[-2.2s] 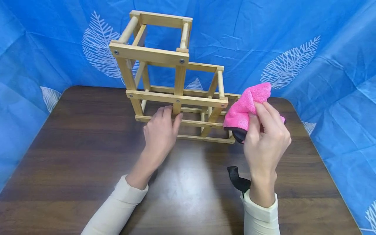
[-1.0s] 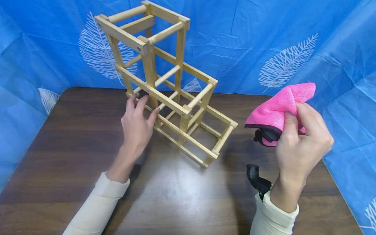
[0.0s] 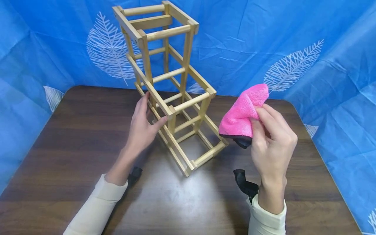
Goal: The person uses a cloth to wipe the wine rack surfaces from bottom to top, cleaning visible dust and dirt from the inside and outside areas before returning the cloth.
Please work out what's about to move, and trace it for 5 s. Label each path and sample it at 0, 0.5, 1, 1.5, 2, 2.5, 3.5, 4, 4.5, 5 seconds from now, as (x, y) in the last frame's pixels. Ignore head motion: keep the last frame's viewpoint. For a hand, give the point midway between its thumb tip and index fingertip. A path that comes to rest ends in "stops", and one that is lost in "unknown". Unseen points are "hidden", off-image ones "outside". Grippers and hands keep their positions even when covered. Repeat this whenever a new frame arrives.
wooden wine rack: (171, 89) (176, 92) (180, 95) (181, 94) (180, 95) (181, 95) (177, 94) stops
pink cloth with black trim: (244, 114) (244, 113) (237, 104) (215, 89) (218, 100) (222, 119) (217, 115) (222, 112) (215, 113) (209, 114)
left hand: (159, 103) (156, 105) (163, 108) (162, 108) (162, 108) (161, 109) (150, 101) (156, 103) (159, 104) (160, 106)
right hand: (256, 110) (256, 112) (247, 100) (219, 83) (222, 97) (225, 120) (216, 113) (216, 116) (197, 123) (185, 128)

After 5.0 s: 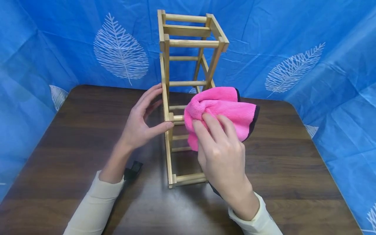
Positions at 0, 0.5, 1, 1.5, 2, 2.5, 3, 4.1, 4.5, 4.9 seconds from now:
pink cloth with black trim: (219, 114) (231, 114) (219, 116) (206, 116) (226, 115) (234, 117) (227, 127) (220, 149) (224, 156) (211, 153)
right hand: (195, 127) (211, 123) (194, 129) (181, 132) (208, 124) (243, 115) (234, 124) (221, 152) (221, 166) (204, 169)

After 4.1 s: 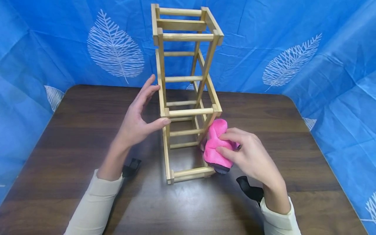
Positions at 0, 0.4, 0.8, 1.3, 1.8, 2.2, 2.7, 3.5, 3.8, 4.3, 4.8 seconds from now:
pink cloth with black trim: (218, 145) (222, 152) (209, 149) (188, 143) (187, 143) (185, 147) (189, 150) (215, 155) (213, 156) (187, 160) (204, 160)
right hand: (219, 147) (219, 162) (201, 165) (170, 149) (167, 152) (171, 170) (173, 179) (213, 171) (207, 172) (176, 179) (196, 175)

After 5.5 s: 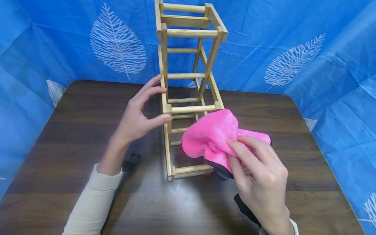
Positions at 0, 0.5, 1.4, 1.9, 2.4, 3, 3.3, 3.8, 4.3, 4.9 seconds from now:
pink cloth with black trim: (217, 138) (205, 135) (200, 136) (206, 140) (211, 140) (216, 140) (215, 138) (213, 132) (217, 144) (215, 142)
right hand: (228, 146) (193, 135) (194, 139) (219, 138) unknown

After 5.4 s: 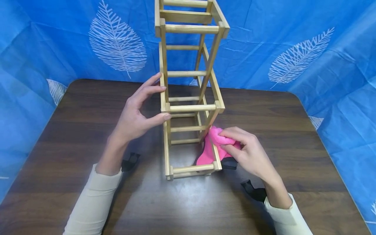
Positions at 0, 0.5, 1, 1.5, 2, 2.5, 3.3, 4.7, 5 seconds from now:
wooden wine rack: (187, 83) (187, 83) (187, 83) (187, 83) (186, 84) (187, 84) (187, 84) (200, 90) (200, 89)
pink cloth with black trim: (217, 146) (226, 156) (231, 140) (218, 134) (226, 154) (230, 159) (227, 153) (250, 138) (253, 136)
right hand: (221, 143) (226, 166) (239, 137) (222, 128) (226, 159) (223, 178) (227, 159) (265, 132) (269, 130)

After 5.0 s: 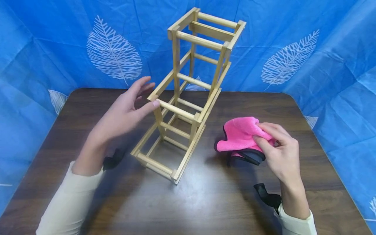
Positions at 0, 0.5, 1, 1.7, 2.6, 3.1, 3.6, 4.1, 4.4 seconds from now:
wooden wine rack: (189, 94) (188, 95) (193, 93) (204, 90) (209, 88) stops
pink cloth with black trim: (243, 136) (244, 137) (247, 136) (249, 135) (296, 98) (290, 67) (274, 66) (256, 70) (253, 71)
left hand: (156, 92) (148, 137) (147, 131) (149, 107) (139, 99) stops
right hand: (258, 131) (258, 130) (261, 129) (265, 129) (323, 94) (314, 56) (274, 55) (240, 63) (234, 68)

